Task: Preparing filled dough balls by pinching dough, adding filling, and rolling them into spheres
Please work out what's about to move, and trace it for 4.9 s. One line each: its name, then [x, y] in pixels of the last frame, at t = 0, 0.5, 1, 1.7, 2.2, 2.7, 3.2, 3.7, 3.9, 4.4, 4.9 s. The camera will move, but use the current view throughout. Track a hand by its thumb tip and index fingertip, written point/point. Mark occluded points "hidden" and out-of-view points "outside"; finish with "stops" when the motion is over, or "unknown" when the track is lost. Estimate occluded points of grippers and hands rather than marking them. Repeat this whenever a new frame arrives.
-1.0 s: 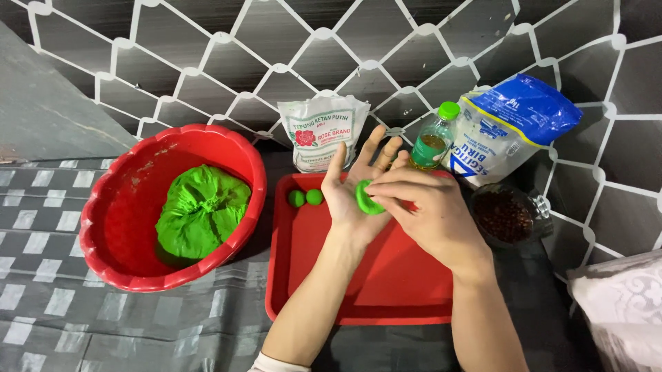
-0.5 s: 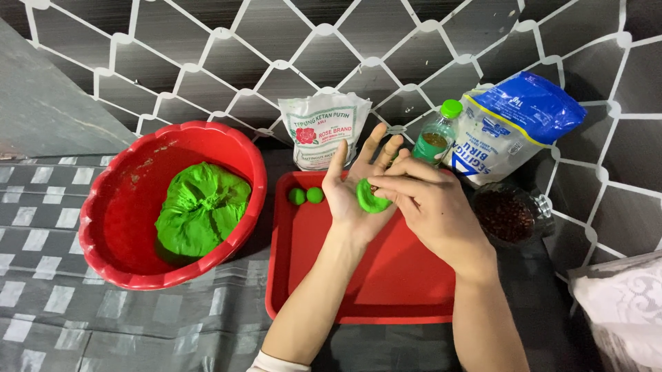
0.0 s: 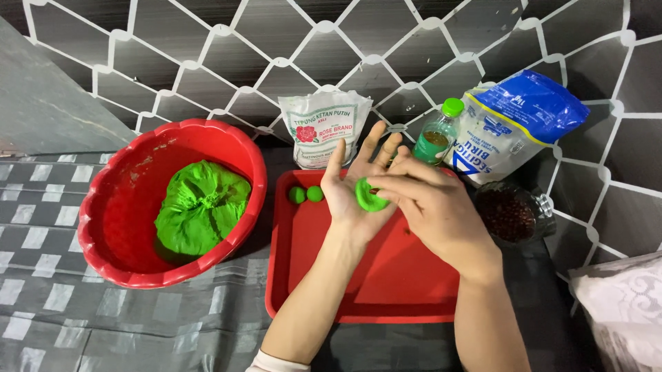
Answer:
small green dough piece: [370, 194] [365, 191] [355, 185] [344, 182] [345, 183] [356, 187] [356, 188] [368, 194] [366, 193] [364, 191] [359, 188]
red bean filling: [373, 191] [369, 187] [356, 179] [345, 177] [347, 178] [357, 182] hidden hidden hidden [364, 190] hidden
left hand: [341, 140]/[382, 128] [333, 140]/[369, 127] [320, 140]/[348, 128] [305, 137]/[334, 123] [309, 137]/[337, 125] [317, 142]/[349, 126] [325, 144]/[358, 128] [337, 147]/[377, 129] [340, 147]/[379, 128] [330, 144]/[371, 125] [329, 142]/[370, 125]
right hand: [393, 190]/[374, 185] [382, 193]/[376, 197] [416, 191]/[408, 186] [449, 264]/[442, 266] [372, 272]/[365, 279] [379, 209]/[377, 201] [365, 192]/[348, 188] [374, 191]/[359, 188] [375, 195]/[361, 189] [366, 210]/[363, 177] [354, 205]/[353, 180]

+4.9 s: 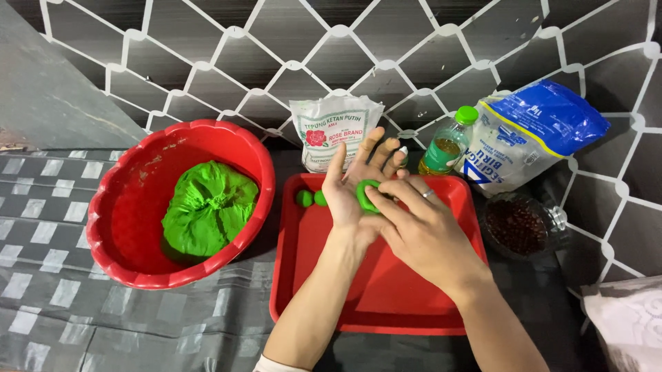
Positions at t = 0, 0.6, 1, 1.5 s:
left hand: [340, 149]/[382, 133] [331, 147]/[380, 130] [337, 148]/[389, 132] [325, 151]/[384, 130]
right hand: [364, 214]/[363, 189] [369, 201]/[369, 180] stops

